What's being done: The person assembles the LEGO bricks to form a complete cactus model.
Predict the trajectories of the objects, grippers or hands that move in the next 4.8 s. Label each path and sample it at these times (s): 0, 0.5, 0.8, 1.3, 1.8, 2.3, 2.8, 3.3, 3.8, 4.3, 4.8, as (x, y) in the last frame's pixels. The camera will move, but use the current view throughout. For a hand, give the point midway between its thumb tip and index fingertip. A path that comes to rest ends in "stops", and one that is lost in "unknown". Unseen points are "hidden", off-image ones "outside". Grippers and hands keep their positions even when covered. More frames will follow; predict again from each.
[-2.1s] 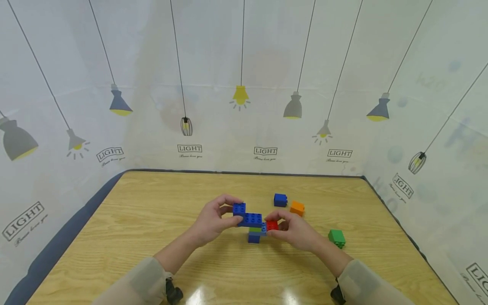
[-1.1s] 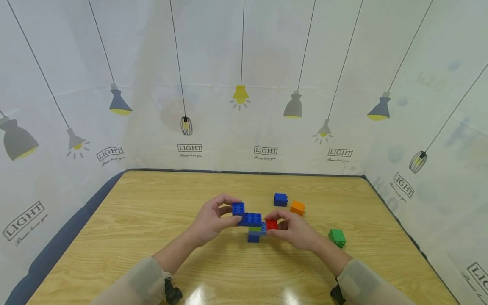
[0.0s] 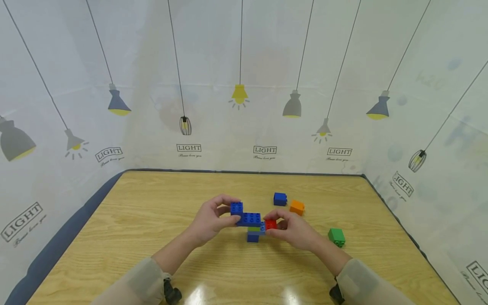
green square brick: (336, 237) (336, 237) (336, 237) (336, 237) (336, 237) (336, 237) (337, 238) (335, 239) (328, 230) (299, 217) (283, 214)
right hand: (265, 221) (265, 222) (265, 221) (268, 220) (295, 209) (326, 209) (330, 230) (329, 231) (322, 224) (297, 215) (282, 211)

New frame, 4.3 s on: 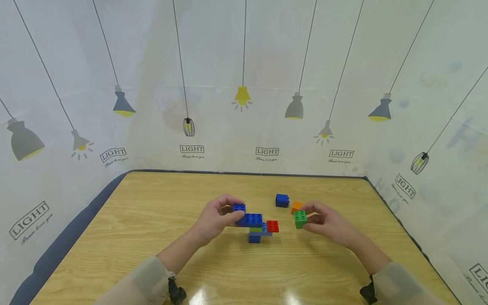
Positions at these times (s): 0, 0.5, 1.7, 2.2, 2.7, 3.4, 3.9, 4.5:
green square brick: (300, 219) (285, 215) (280, 219) stops
right hand: (299, 216) (284, 212) (278, 210) (278, 214) (277, 212) (277, 213) (283, 207) (298, 200)

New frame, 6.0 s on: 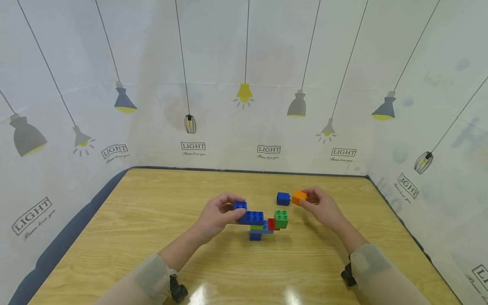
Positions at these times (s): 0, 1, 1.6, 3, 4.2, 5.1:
orange square brick: (299, 198) (270, 201) (263, 210) (259, 211) stops
right hand: (297, 195) (269, 195) (259, 204) (256, 205) (255, 205) (285, 191)

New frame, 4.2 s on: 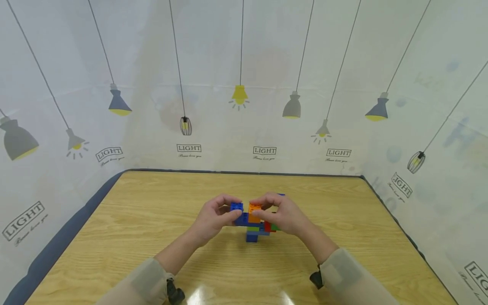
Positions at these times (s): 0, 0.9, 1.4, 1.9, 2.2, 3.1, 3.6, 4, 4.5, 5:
blue square brick: (281, 196) (281, 196) (281, 196) (281, 196) (278, 199) (280, 196) (279, 192) (275, 194) (264, 198) (256, 202)
right hand: (251, 206) (281, 191) (291, 191) (285, 187) (282, 192) (282, 193) (280, 189) (275, 190) (265, 193) (257, 197)

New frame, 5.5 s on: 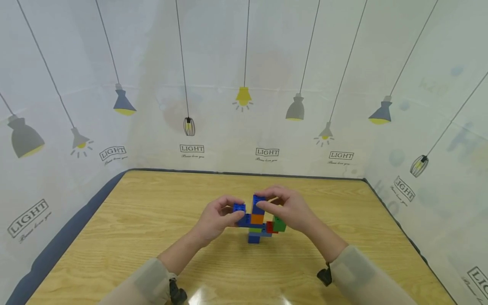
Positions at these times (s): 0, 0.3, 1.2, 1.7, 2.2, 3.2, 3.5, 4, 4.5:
LEGO cactus model: (255, 225) (256, 225) (255, 226) (255, 226) (256, 225) (256, 226) (256, 224) (255, 218) (254, 214)
green square brick: (279, 225) (279, 225) (279, 225) (279, 225) (279, 225) (280, 220) (280, 219) (278, 212) (275, 209)
orange square brick: (257, 219) (257, 219) (257, 219) (257, 219) (257, 219) (258, 218) (258, 216) (256, 205) (255, 199)
blue square brick: (258, 204) (259, 204) (259, 204) (259, 204) (259, 205) (259, 204) (258, 201) (258, 191) (255, 186)
right hand: (257, 198) (257, 198) (257, 198) (258, 198) (258, 196) (280, 217) (278, 219) (276, 213) (272, 209)

